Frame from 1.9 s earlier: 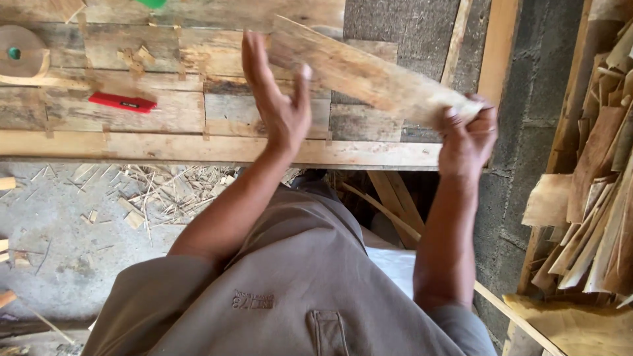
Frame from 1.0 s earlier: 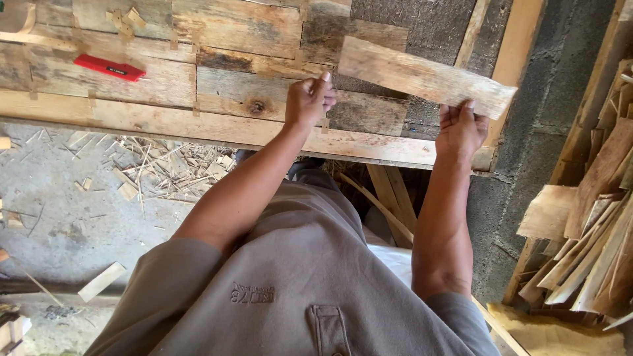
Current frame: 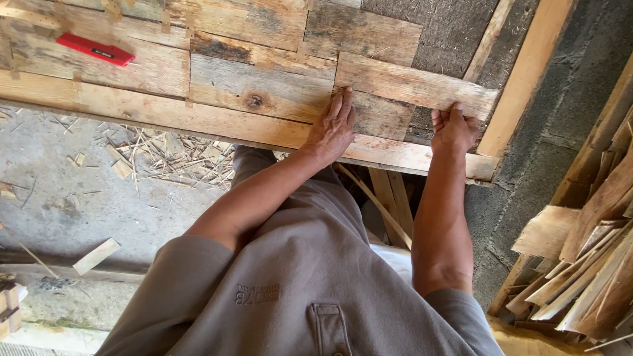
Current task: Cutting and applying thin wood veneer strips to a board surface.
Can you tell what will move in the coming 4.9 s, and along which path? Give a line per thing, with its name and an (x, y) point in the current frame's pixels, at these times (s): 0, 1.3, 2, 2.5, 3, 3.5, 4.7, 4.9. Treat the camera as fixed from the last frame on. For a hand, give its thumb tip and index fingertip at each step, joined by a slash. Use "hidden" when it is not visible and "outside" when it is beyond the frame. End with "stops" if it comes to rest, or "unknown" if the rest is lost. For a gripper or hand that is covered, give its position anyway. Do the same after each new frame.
wood veneer strip: (415, 86) (409, 86) (412, 84) (399, 85) stops
red utility knife: (95, 49) (95, 49) (95, 49) (95, 49) (95, 49) (84, 52) (428, 90) (429, 89)
left hand: (358, 137)/(349, 103) (351, 129)/(348, 104) (356, 134)/(351, 107) (352, 131)/(347, 100) (118, 61)/(107, 69) (103, 47)/(97, 58) (353, 145)/(363, 103) (355, 144)/(363, 101)
right hand: (461, 103)/(461, 103) (455, 103)/(454, 116) (393, 92)/(389, 84) (393, 106)/(391, 98) (339, 119)/(340, 111) (288, 114)/(287, 106) (423, 110)/(439, 73) (420, 115)/(437, 76)

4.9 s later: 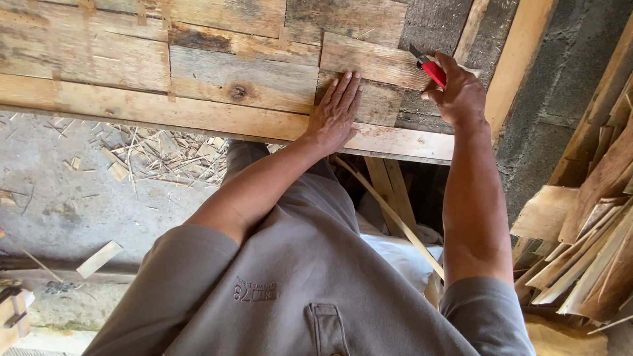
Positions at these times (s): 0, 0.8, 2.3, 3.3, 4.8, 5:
red utility knife: (430, 68) (436, 68) (439, 82) (408, 74) (405, 83) (405, 85)
left hand: (356, 132)/(361, 85) (359, 131)/(362, 86) (340, 94)/(382, 70) (339, 86)/(385, 73) (337, 83)/(390, 70) (340, 83)/(390, 70)
right hand: (422, 97)/(439, 54) (428, 94)/(439, 57) (436, 94)/(437, 86) (403, 94)/(419, 72) (408, 105)/(411, 83) (405, 108)/(410, 84)

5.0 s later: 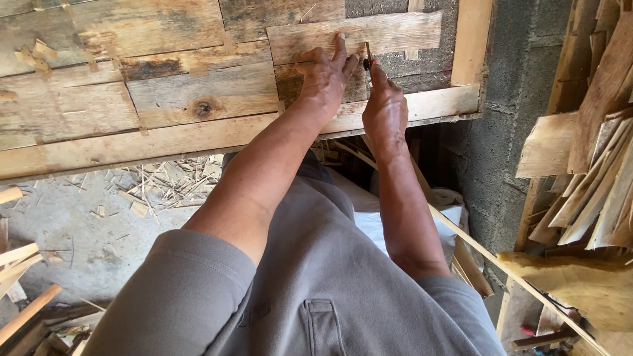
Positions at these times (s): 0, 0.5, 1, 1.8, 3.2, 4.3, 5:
red utility knife: (370, 64) (370, 75) (372, 77) (369, 45) (369, 56) (374, 85) (367, 48)
right hand: (377, 88)/(375, 62) (379, 100)/(378, 73) (377, 102)/(378, 74) (376, 73)/(379, 43) (381, 74)/(374, 51) (380, 97)/(379, 76) (374, 71)/(376, 43)

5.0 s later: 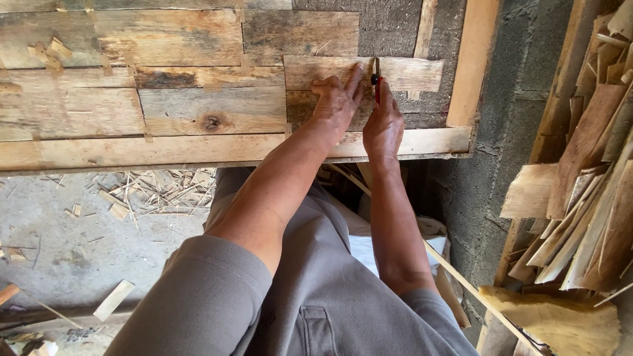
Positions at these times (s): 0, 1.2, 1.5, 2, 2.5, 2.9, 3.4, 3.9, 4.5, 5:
red utility knife: (377, 82) (374, 107) (375, 113) (442, 80) (465, 75) (449, 75) (464, 52) (378, 89) stops
left hand: (325, 105)/(361, 83) (321, 108)/(357, 83) (322, 111)/(358, 85) (323, 109)/(363, 84) (323, 103)/(362, 84) (326, 105)/(363, 86) (323, 101)/(366, 87) (321, 100)/(365, 91) (321, 103)/(351, 89) (322, 105)/(348, 89)
right hand: (381, 103)/(385, 79) (381, 127)/(378, 108) (382, 133)/(381, 113) (439, 90)/(444, 83) (452, 85)/(452, 84) (449, 79)/(443, 84) (461, 63)/(456, 61) (383, 103)/(385, 83) stops

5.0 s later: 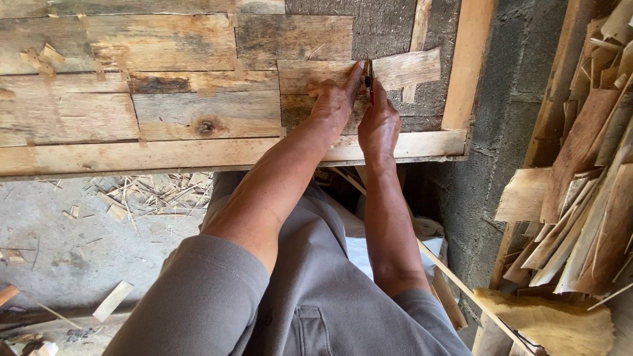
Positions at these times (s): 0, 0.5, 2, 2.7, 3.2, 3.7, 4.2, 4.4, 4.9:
red utility knife: (371, 84) (371, 90) (432, 33) (319, 70) stops
short veneer offcut: (408, 69) (408, 69) (416, 37) (438, 32) stops
left hand: (317, 102)/(343, 86) (318, 100)/(355, 85) (341, 109)/(339, 86) (344, 112)/(340, 85) (341, 113)/(342, 86) (332, 114)/(341, 86) stops
right hand: (377, 100)/(379, 81) (382, 110)/(378, 86) (414, 58)/(425, 21) (332, 66)/(328, 67) (338, 67)/(326, 67) stops

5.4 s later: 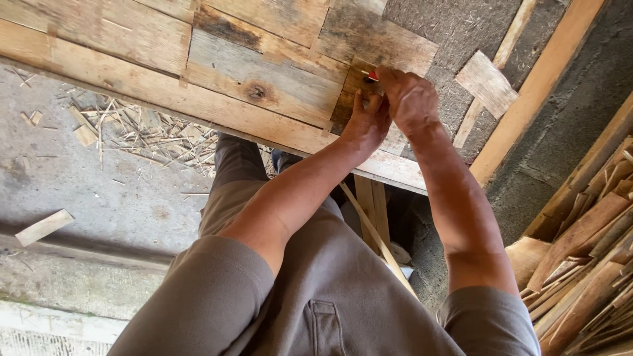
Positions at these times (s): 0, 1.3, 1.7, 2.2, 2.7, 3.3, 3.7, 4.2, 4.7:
wood veneer strip: (363, 78) (334, 41) (282, 39) (280, 31) stops
red utility knife: (373, 76) (338, 29) (296, 15) (298, 11) (298, 20) (294, 39) (294, 52) (292, 65) (291, 82)
left hand: (372, 125)/(391, 101) (335, 67)/(328, 59) (267, 44)/(264, 32) (269, 87)/(274, 41) (270, 88)/(277, 42) (279, 90)/(282, 39) (277, 89)/(282, 38) (275, 90)/(282, 36) (272, 83)/(282, 38)
right hand: (396, 81)/(386, 78) (349, 37)/(345, 31) (309, 38)/(307, 5) (302, 55)/(307, 9) (304, 64)/(303, 21) (295, 79)/(297, 40) (296, 95)/(297, 55) (296, 107)/(297, 67) (293, 123)/(296, 82)

